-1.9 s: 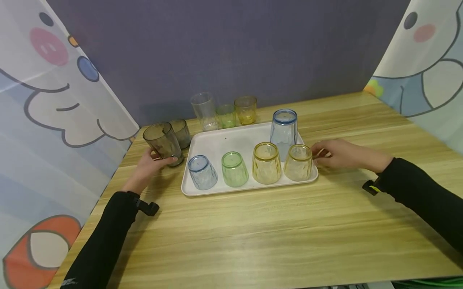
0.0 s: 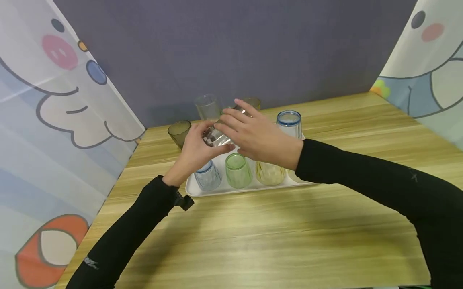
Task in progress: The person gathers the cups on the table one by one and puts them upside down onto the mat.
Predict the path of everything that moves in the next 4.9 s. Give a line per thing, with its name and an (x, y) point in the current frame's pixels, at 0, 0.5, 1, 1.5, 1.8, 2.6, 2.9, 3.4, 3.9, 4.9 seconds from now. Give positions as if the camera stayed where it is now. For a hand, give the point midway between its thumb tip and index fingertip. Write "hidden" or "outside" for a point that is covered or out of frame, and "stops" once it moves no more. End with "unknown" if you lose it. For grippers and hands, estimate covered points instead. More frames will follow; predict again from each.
tall smoky gray glass: (223, 132) (217, 138) (235, 119) (241, 122) (242, 127) (245, 142) stops
left hand: (224, 133) (215, 134) (184, 146) (185, 167) (189, 172) (189, 174) (190, 174) (189, 174) (189, 173) (170, 149)
right hand: (228, 137) (219, 138) (227, 114) (231, 110) (234, 117) (240, 132) (242, 131) (243, 129) (269, 113) (320, 157)

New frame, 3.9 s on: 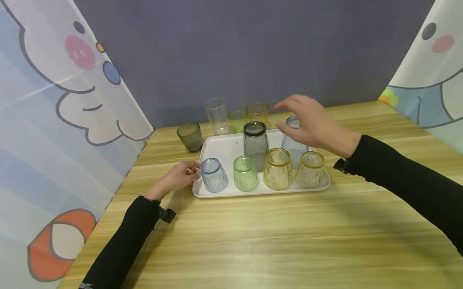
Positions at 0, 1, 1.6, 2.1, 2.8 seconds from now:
short smoky gray glass: (190, 136) (190, 136) (192, 135) (194, 128) (215, 124)
left hand: (197, 173) (179, 149) (187, 134) (191, 130) (212, 126)
right hand: (278, 117) (327, 162) (325, 163) (325, 163) (340, 134)

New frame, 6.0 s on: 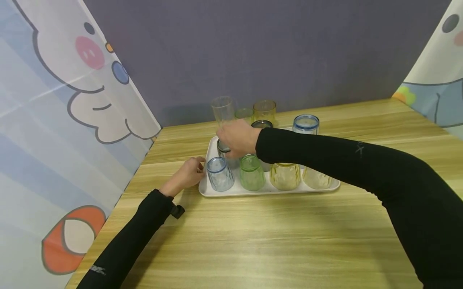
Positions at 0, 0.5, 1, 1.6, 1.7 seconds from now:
left hand: (202, 168) (203, 169) (203, 168) (206, 162) (205, 157)
right hand: (222, 147) (225, 148) (225, 148) (228, 106) (237, 99)

